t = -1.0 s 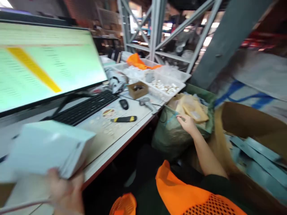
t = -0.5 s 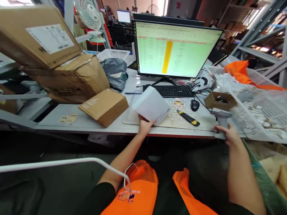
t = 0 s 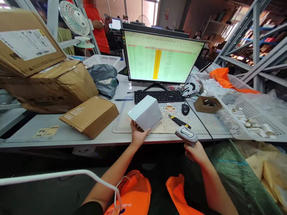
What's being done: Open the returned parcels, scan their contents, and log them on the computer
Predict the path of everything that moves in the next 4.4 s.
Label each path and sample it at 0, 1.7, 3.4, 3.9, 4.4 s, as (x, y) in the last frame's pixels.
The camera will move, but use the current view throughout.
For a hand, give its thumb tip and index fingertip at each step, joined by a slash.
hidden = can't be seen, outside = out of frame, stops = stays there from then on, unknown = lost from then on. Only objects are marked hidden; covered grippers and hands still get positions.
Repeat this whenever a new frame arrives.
grey barcode scanner: (187, 136) hidden hidden hidden (204, 120)
small taped cardboard parcel: (90, 116) (90, 116) (98, 118) (75, 121) (62, 128)
right hand: (183, 145)/(184, 140) (168, 97)/(169, 93) unknown

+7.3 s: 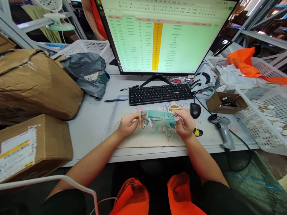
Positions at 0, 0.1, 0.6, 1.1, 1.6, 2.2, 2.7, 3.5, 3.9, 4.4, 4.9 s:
clear glossy plastic film: (157, 119) (157, 120) (157, 119) (152, 113) (153, 117) (153, 118) (153, 116) (153, 119) (154, 114) (132, 86) (136, 89)
left hand: (139, 118)/(143, 119) (140, 118)/(143, 118) (140, 118)/(143, 119) (135, 117)/(137, 115) (138, 123)/(140, 119) (140, 115)/(141, 115) (143, 115)/(142, 117) (142, 115)/(143, 114) (144, 116)/(142, 117) (126, 100)/(128, 103) (125, 99)/(127, 105)
right hand: (178, 118)/(174, 112) (177, 119)/(174, 113) (177, 119)/(173, 113) (169, 112)/(167, 113) (164, 114)/(166, 119) (169, 114)/(169, 113) (170, 115)/(169, 115) (170, 115)/(169, 116) (170, 112)/(170, 113) (177, 108)/(173, 107) (173, 110)/(169, 109)

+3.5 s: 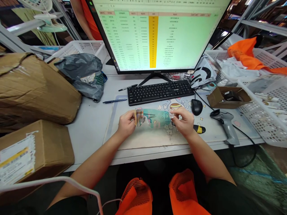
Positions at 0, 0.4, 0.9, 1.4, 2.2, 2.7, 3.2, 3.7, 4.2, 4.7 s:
clear glossy plastic film: (153, 118) (154, 113) (130, 85) (135, 88) (120, 83) (106, 80) (56, 36) (67, 47) (67, 30) hidden
left hand: (142, 115)/(142, 114) (144, 116)/(142, 117) (124, 100)/(127, 103) (123, 99)/(125, 105) (115, 98)/(116, 102) (102, 86)/(103, 92) (61, 50)/(62, 56) (67, 56)/(67, 59) (70, 45)/(68, 46) (85, 92)/(84, 86)
right hand: (171, 114)/(170, 114) (171, 111)/(170, 112) (178, 106)/(173, 105) (173, 108)/(170, 107) (171, 108)/(168, 109) (172, 108)/(170, 108) (172, 107)/(170, 107) (172, 106)/(168, 106) stops

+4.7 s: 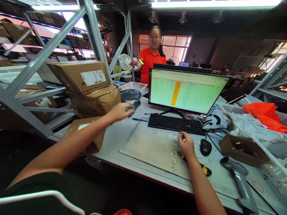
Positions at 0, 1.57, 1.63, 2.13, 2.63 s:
small taped cardboard parcel: (85, 133) (101, 136) (103, 136) (115, 134) (116, 133)
left hand: (132, 109)/(132, 106) (87, 150)/(80, 134) (90, 150)/(84, 134) (108, 140)/(102, 131) (107, 141)/(101, 133)
right hand: (179, 136)/(178, 135) (202, 160)/(202, 154) (211, 169)/(212, 163) outside outside

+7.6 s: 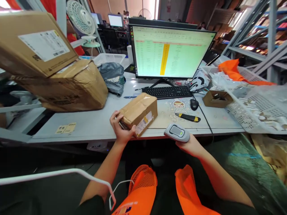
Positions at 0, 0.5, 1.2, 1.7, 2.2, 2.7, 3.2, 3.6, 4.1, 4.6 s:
grey barcode scanner: (178, 134) (198, 125) (217, 117) stops
small taped cardboard parcel: (139, 114) (129, 115) (128, 116) (130, 114) (129, 115) (131, 117) (131, 118) (125, 117) (107, 113) (133, 116)
black and yellow utility knife: (188, 118) (188, 118) (188, 118) (183, 116) (156, 125) (152, 127) (167, 114) (176, 115) (174, 115) (164, 129)
left hand: (133, 123)/(123, 115) (112, 110)/(114, 109) (131, 126)/(131, 114) (137, 124)/(134, 112) (135, 125)/(133, 112) (135, 125)/(133, 112) (134, 125)/(133, 114) (116, 128)/(119, 119) (82, 117)/(81, 113) (123, 119)/(124, 108)

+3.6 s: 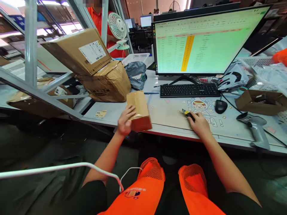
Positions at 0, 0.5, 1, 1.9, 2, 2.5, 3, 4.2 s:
small taped cardboard parcel: (139, 110) (126, 106) (145, 110) (144, 107) (144, 108) (149, 107) (154, 110) (147, 104)
black and yellow utility knife: (189, 115) (188, 115) (168, 127) (149, 124) (156, 121) (165, 120) (163, 111) (198, 120)
left hand: (130, 119)/(133, 112) (109, 107)/(109, 104) (136, 112)/(138, 102) (146, 120)/(148, 112) (148, 120)/(150, 112) (154, 122)/(152, 107) (172, 120)/(165, 111) (156, 109)/(153, 100)
right hand: (188, 117)/(190, 112) (188, 117)/(189, 112) (175, 127)/(174, 118) (160, 127)/(159, 118) (165, 124)/(165, 116) (176, 122)/(175, 115) (170, 112)/(174, 112) (157, 107)/(152, 100)

